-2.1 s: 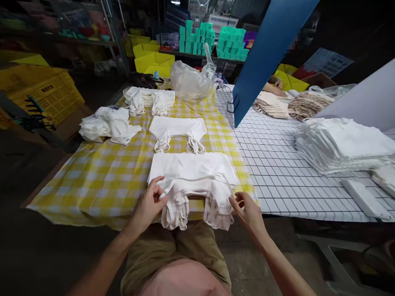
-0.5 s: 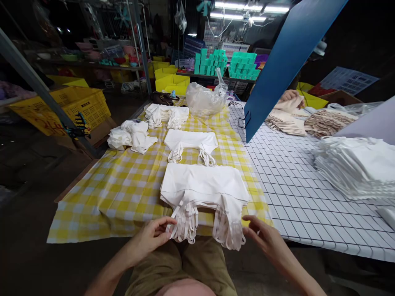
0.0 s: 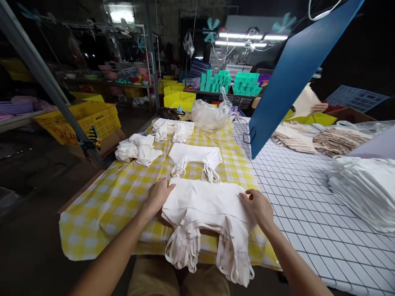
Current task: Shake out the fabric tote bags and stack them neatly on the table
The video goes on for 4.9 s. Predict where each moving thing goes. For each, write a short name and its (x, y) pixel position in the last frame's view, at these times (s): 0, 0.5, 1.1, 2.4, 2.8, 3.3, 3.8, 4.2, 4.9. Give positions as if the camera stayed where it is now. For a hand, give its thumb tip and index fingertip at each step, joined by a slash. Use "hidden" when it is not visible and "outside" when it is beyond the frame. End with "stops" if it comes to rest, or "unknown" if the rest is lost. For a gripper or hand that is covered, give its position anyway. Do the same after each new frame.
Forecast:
white fabric piece with straps: (207, 206) (207, 202) (213, 176) (208, 212) (211, 167) (204, 137) (198, 139) (195, 157) (197, 154)
left hand: (173, 185)/(170, 183) (174, 187)/(177, 180) (178, 154)/(173, 154) (158, 217)/(161, 220) (164, 141)/(163, 144) (162, 118)/(161, 120) (163, 123)/(162, 124) (173, 146)/(174, 146) (175, 144)/(175, 144)
right hand: (242, 192)/(245, 195) (241, 193)/(240, 196) (255, 164)/(254, 166) (263, 236)/(257, 236) (260, 151)/(262, 159) (242, 125)/(244, 130) (231, 128)/(234, 133) (218, 150)/(222, 153) (218, 148)/(219, 151)

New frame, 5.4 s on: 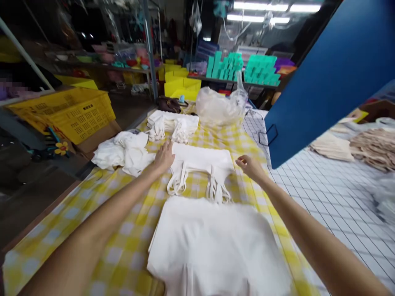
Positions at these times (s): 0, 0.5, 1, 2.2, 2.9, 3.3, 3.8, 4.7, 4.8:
white fabric piece with straps: (216, 245) (216, 245) (215, 235) (215, 238) (219, 253) (218, 248) (212, 247) (211, 230) (213, 231)
left hand: (174, 156)/(174, 145) (195, 284)/(192, 263) (184, 293)/(191, 262) (188, 225)/(188, 233) outside/(170, 275) outside outside (169, 218)/(166, 208) (168, 218)/(168, 208)
right hand: (237, 162)/(238, 162) (253, 277)/(255, 284) (255, 295)/(247, 280) (252, 254)/(250, 255) outside/(279, 289) outside outside (266, 235)/(266, 228) (267, 236)/(266, 228)

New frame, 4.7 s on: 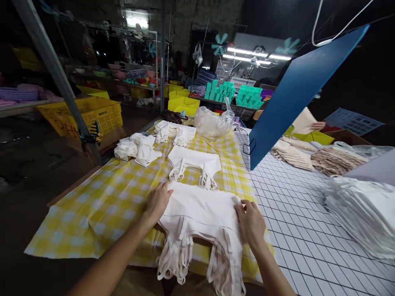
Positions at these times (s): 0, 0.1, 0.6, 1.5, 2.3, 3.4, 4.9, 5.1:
white fabric piece with straps: (201, 210) (202, 211) (203, 212) (212, 200) (205, 220) (197, 166) (196, 159) (195, 158)
left hand: (171, 190)/(169, 185) (171, 190)/(170, 185) (172, 187)/(172, 188) (168, 192)/(168, 191) (153, 229)/(158, 237) (176, 150)/(174, 152) (180, 169)/(178, 168) (178, 172)/(174, 173)
right hand: (238, 204)/(239, 203) (239, 205)/(239, 202) (237, 204)/(236, 206) (258, 213)/(255, 211) (251, 249)/(249, 251) (222, 158)/(224, 164) (217, 176)/(217, 177) (215, 175)/(215, 173)

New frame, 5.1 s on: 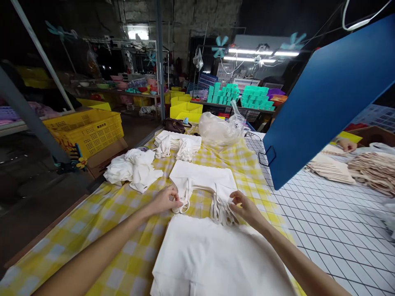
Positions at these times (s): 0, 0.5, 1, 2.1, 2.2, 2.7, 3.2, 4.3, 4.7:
white fabric piece with straps: (219, 260) (219, 260) (219, 260) (218, 268) (220, 269) (221, 263) (224, 281) (224, 295) (219, 270)
left hand: (182, 204)/(177, 204) (175, 209)/(174, 210) (180, 258)/(185, 251) (183, 286)/(193, 268) (188, 278)/(193, 270) (196, 251)/(189, 261) outside/(180, 290) outside (173, 235)/(171, 229)
right hand: (232, 204)/(230, 201) (237, 237)/(225, 226) outside outside outside (253, 272)/(253, 277) outside outside (273, 263)/(276, 258)

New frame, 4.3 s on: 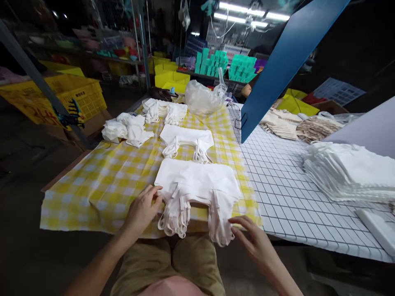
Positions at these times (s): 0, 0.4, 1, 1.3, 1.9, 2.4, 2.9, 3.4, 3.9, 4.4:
white fabric piece with straps: (197, 183) (197, 181) (196, 180) (200, 176) (219, 137) (200, 189) (203, 180) (199, 135) (188, 138) (188, 138)
left hand: (162, 194)/(164, 188) (166, 166)/(165, 164) (169, 160)/(169, 158) (169, 157)/(167, 158) (170, 120)/(167, 122) (154, 200)/(158, 204) (160, 171)/(158, 173) (162, 113)/(161, 115) (165, 124)/(165, 124) (168, 124)/(167, 124)
right hand: (233, 222)/(230, 219) (229, 174)/(232, 174) (228, 171)/(228, 173) (230, 166)/(234, 174) (261, 142)/(262, 142) (241, 211)/(238, 212) (249, 185)/(246, 184) (231, 119)/(231, 125) (211, 129)/(211, 133) (209, 129)/(210, 133)

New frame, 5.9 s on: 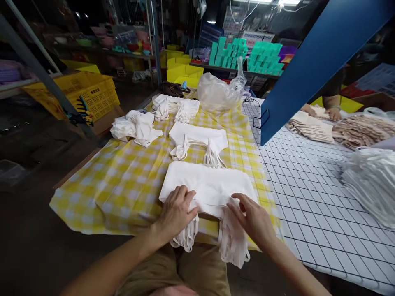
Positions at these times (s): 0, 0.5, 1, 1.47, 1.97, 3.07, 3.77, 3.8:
white fabric piece with straps: (209, 186) (207, 187) (207, 197) (207, 194) (207, 194) (206, 197) (207, 190) (207, 190)
left hand: (196, 207)/(196, 196) (185, 209)/(190, 194) (187, 191)/(192, 189) (190, 182)/(184, 186) (191, 181)/(180, 187) (164, 232)/(169, 219) (167, 179)/(166, 172) (168, 174)/(165, 168)
right hand: (228, 203)/(230, 200) (227, 212)/(225, 204) (235, 197)/(233, 198) (230, 190)/(228, 192) (228, 188)/(229, 192) (260, 243)/(253, 235) (257, 207)/(254, 204) (258, 200)/(254, 199)

